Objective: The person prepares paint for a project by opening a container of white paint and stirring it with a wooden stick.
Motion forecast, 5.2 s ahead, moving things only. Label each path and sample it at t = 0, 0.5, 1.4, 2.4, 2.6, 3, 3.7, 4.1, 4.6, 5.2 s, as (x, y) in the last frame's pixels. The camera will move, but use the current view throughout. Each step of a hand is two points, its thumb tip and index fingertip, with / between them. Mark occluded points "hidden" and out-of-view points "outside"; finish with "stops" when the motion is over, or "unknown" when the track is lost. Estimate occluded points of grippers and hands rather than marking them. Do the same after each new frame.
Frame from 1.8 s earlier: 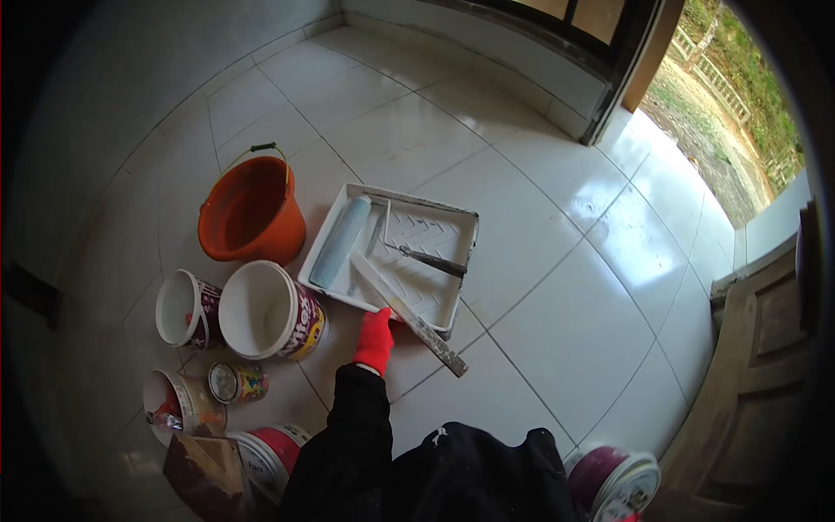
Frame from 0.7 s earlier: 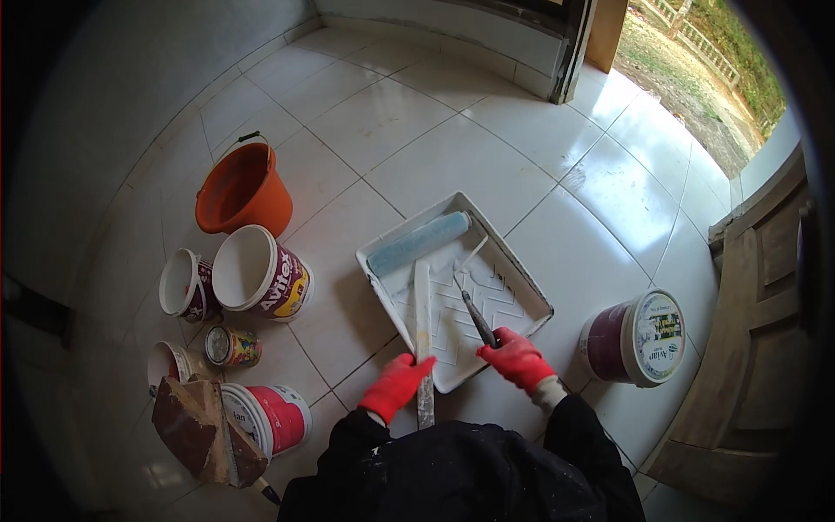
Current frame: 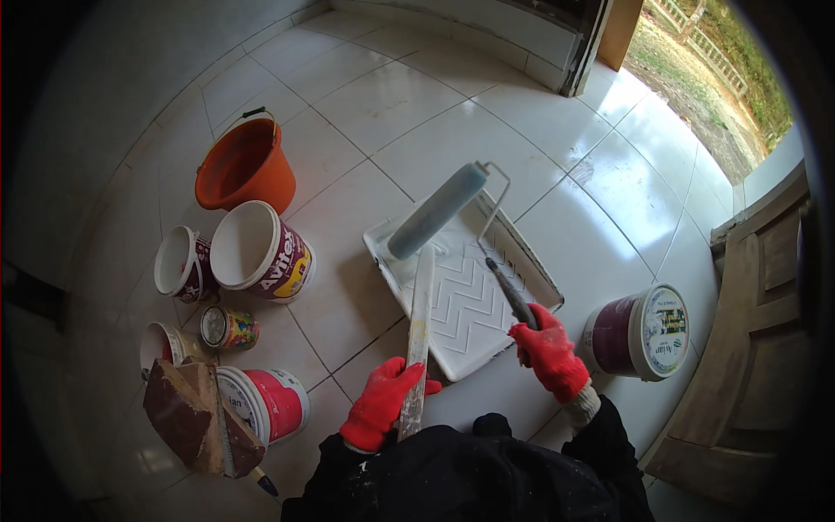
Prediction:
white paint tray: (461, 284) (461, 284) (461, 284) (461, 284) (461, 284) (461, 284) (461, 284) (461, 284) (461, 284) (514, 224)
blue paint roller: (437, 211) (495, 202) (487, 297) (490, 274) (499, 277) (478, 257) (478, 257) (478, 257) (478, 257) (500, 243)
wooden stirring stick: (419, 337) (410, 324) (405, 292) (434, 286) (441, 283) (463, 264) (538, 231) (538, 231) (538, 231) (509, 214)
printed white bucket lid: (664, 331) (664, 331) (664, 331) (664, 331) (664, 331) (664, 331) (676, 321) (690, 324) (673, 405) (664, 412)
left hand: (419, 363)/(425, 371) (408, 329)/(415, 337) (399, 296)/(408, 302) (423, 294)/(421, 300) (424, 294)/(416, 299) (462, 278)/(457, 280) (568, 202)/(550, 185) (709, 315)/(694, 311) (589, 316)/(568, 316) (505, 278)/(486, 274)
right hand: (509, 326)/(514, 321) (563, 348)/(576, 318) (607, 381)/(602, 353) (548, 389)/(558, 386) (552, 397)/(561, 390) (684, 374)/(704, 358) (738, 276)/(736, 283) (757, 275)/(752, 284) (734, 335)/(729, 344) (701, 334)/(691, 346)

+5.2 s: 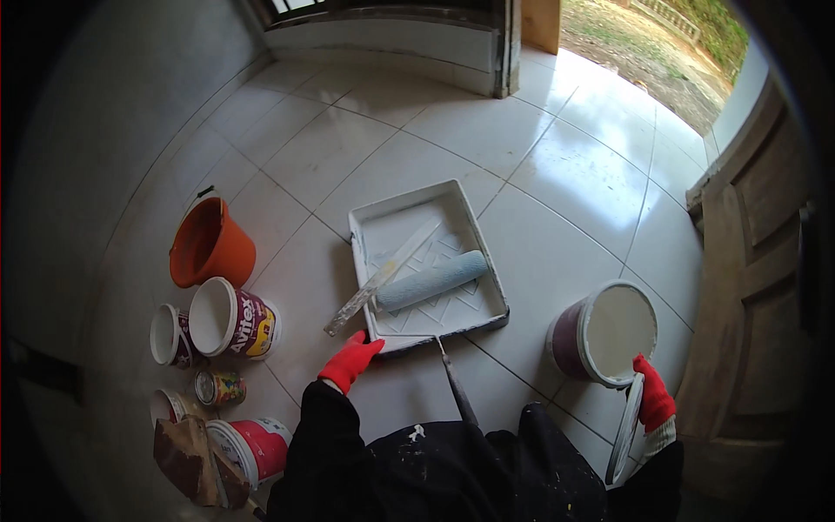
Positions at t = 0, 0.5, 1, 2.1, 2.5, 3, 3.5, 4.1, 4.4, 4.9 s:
white paint tray: (425, 268) (411, 284) (408, 279) (430, 259) (451, 247) (465, 228) (466, 222) (475, 196) (502, 129) (578, 16)
blue paint roller: (432, 282) (425, 300) (426, 295) (453, 292) (466, 284) (472, 269) (470, 263) (473, 249) (484, 198) (569, 99)
wooden stirring stick: (382, 277) (362, 295) (358, 288) (383, 257) (411, 235) (429, 209) (436, 199) (446, 152) (488, 52) outside
maroon and white paint bucket: (600, 335) (592, 346) (587, 340) (585, 340) (583, 335) (590, 313) (590, 306) (604, 290) (651, 237) (713, 68)
printed white bucket lid: (626, 428) (614, 431) (606, 422) (599, 420) (595, 412) (598, 398) (596, 390) (611, 385) (656, 341) (755, 128)
left hand: (375, 345)/(368, 340) (351, 331)/(352, 329) (351, 323)/(350, 311) (378, 291)/(377, 274) (405, 264)/(406, 251) (425, 235)/(426, 221) (433, 220)/(432, 207) (444, 168)/(443, 161) (495, 53)/(489, 61) outside
right hand: (636, 354)/(626, 369) (632, 367)/(620, 372) (615, 354)/(603, 364) (598, 343)/(598, 354) (601, 329)/(601, 341) (612, 300)/(613, 309) (612, 291)/(610, 298) (631, 270)/(630, 277) (694, 192)/(691, 207) unknown

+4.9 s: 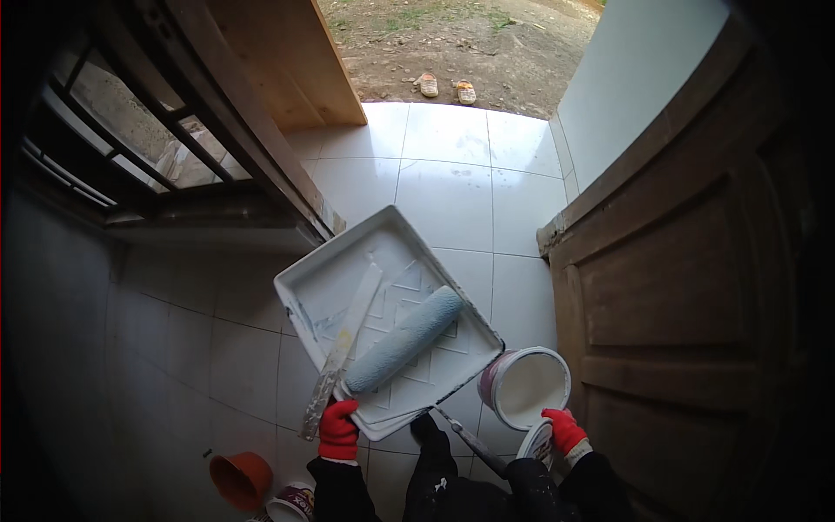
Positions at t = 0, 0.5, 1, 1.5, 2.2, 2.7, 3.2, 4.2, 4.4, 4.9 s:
white paint tray: (386, 322) (424, 161) (427, 138) (422, 215) (392, 284) (397, 294) stops
blue paint roller: (403, 341) (443, 173) (447, 150) (435, 226) (401, 293) (402, 299) (402, 306) stops
wooden stirring stick: (342, 350) (384, 174) (400, 149) (391, 231) (369, 302) (376, 307) stops
maroon and white paint bucket: (524, 388) (544, 188) (526, 143) (511, 231) (482, 291) stops
printed white bucket lid: (535, 446) (554, 205) hidden hidden (489, 324) (500, 306) (493, 293) (490, 298) (489, 299) (478, 306)
left hand: (349, 402)/(347, 378) (395, 125)/(386, 120) (402, 106)/(398, 104) (396, 217)/(392, 210) (376, 320)/(372, 312) (389, 328)/(388, 317) (388, 332)/(386, 324) (437, 323)/(440, 322) (452, 313)/(453, 310) (462, 307)/(459, 304)
right hand: (545, 409)/(549, 405) (557, 177)/(564, 188) (518, 153)/(522, 163) (513, 238)/(518, 243) (494, 297)/(495, 301) (513, 272)/(516, 272) (496, 258)/(503, 255) (498, 271)/(505, 264) (498, 283)/(505, 277) (499, 299)/(501, 298)

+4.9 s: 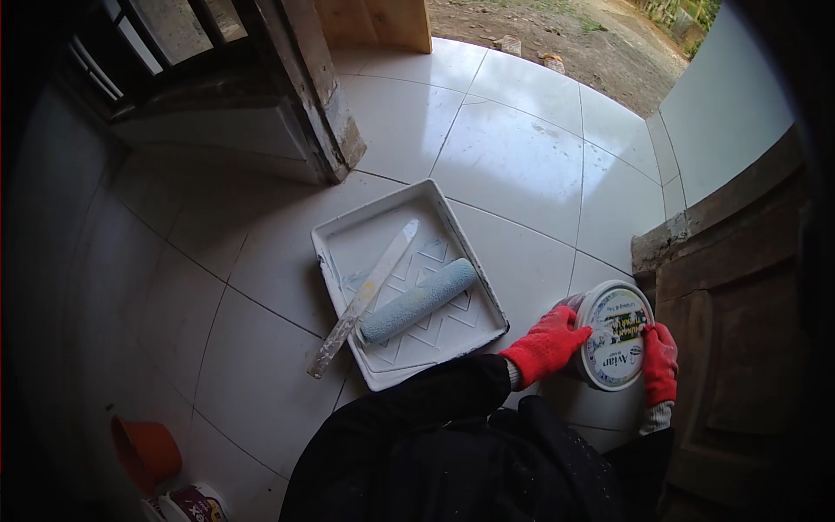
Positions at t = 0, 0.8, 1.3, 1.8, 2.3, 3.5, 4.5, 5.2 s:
white paint tray: (408, 283) (408, 283) (408, 283) (408, 283) (408, 283) (408, 283) (408, 283) (314, 489)
blue paint roller: (419, 300) (419, 300) (419, 300) (419, 300) (419, 300) (419, 300) (411, 321) (413, 339)
wooden stirring stick: (364, 298) (364, 298) (364, 298) (364, 298) (364, 298) (364, 298) (364, 298) (352, 315)
printed white bucket lid: (616, 335) (603, 364) (610, 353) stops
left hand: (588, 330)/(573, 321) (451, 322)/(436, 298) (286, 373)/(274, 364) (315, 484)/(317, 474) outside outside outside (297, 510)/(309, 494)
right hand: (647, 326)/(644, 325) (632, 376)/(627, 377) (532, 422)/(520, 400) (426, 427)/(425, 413) (283, 483)/(281, 471) outside outside outside

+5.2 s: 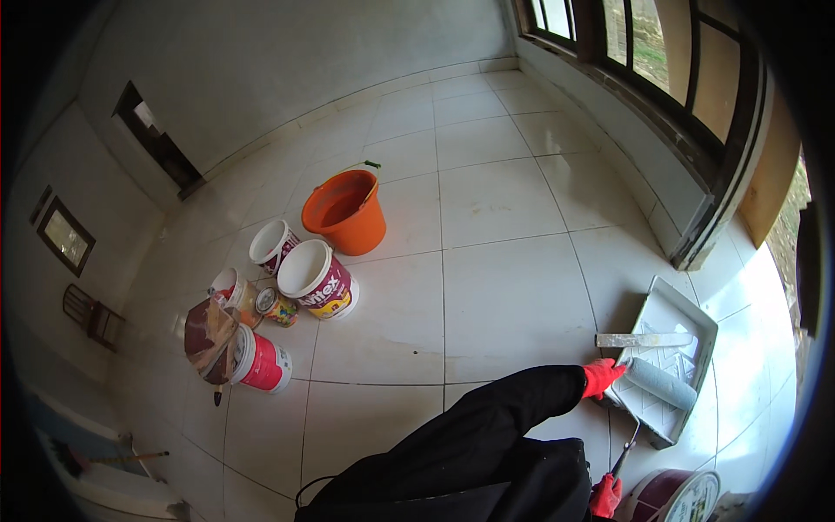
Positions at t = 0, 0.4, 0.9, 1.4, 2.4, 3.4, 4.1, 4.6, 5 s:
white paint tray: (665, 361) (660, 368) (690, 349) (693, 366) (693, 374) (687, 371) (689, 381) (689, 376) (689, 365)
blue paint roller: (660, 384) (662, 403) (660, 391) (665, 391) stops
wooden stirring stick: (645, 339) (652, 355) (640, 343) stops
maroon and white paint bucket: (665, 500) (665, 500) (665, 500) (665, 500) (665, 500) (665, 500) (665, 500) (665, 500) (636, 513)
printed white bucket lid: (694, 502) (694, 502) (694, 502) (694, 502) (694, 502) (694, 502) (694, 502) (694, 502) (656, 520)
left hand: (626, 367)/(617, 373) (626, 369)/(613, 377) (656, 352)/(646, 360) (665, 367)/(645, 366) (672, 356)/(657, 360) (664, 356)/(652, 360) (669, 364)/(655, 368) (667, 365)/(653, 369) (668, 348)/(658, 354)
right hand: (607, 478)/(600, 482) (592, 481)/(588, 483) (631, 469)/(632, 467) outside outside/(680, 517) (698, 517)/(703, 521) (700, 493)/(724, 479) (701, 520)/(703, 521) (653, 511)/(658, 510)

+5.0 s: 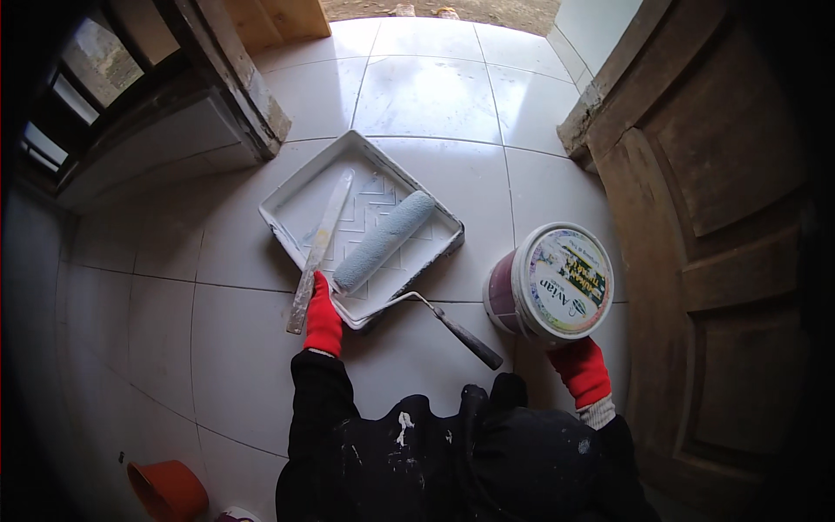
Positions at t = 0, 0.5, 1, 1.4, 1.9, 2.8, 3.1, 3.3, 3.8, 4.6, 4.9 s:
white paint tray: (360, 228) (350, 215) (354, 174) (342, 115) outside outside outside outside outside outside outside
blue paint roller: (384, 243) (386, 236) (385, 229) (381, 204) (411, 30) outside outside outside outside (416, 0) (412, 3)
wooden stirring stick: (320, 251) (324, 247) (320, 240) (302, 217) (291, 80) outside outside outside outside (388, 12) (384, 16)
maroon and white paint bucket: (541, 287) (474, 232) (426, 18) hidden hidden hidden hidden hidden outside outside outside
printed white bucket lid: (565, 281) (536, 248) (479, 72) outside hidden hidden hidden outside outside outside outside
left hand: (312, 274)/(324, 275) (307, 258)/(316, 262) (307, 214)/(320, 222) (269, 150)/(281, 169) outside unknown
right hand: (551, 346)/(555, 333) (636, 299)/(630, 293) (591, 159)/(579, 152) (615, 72)/(608, 68) unknown

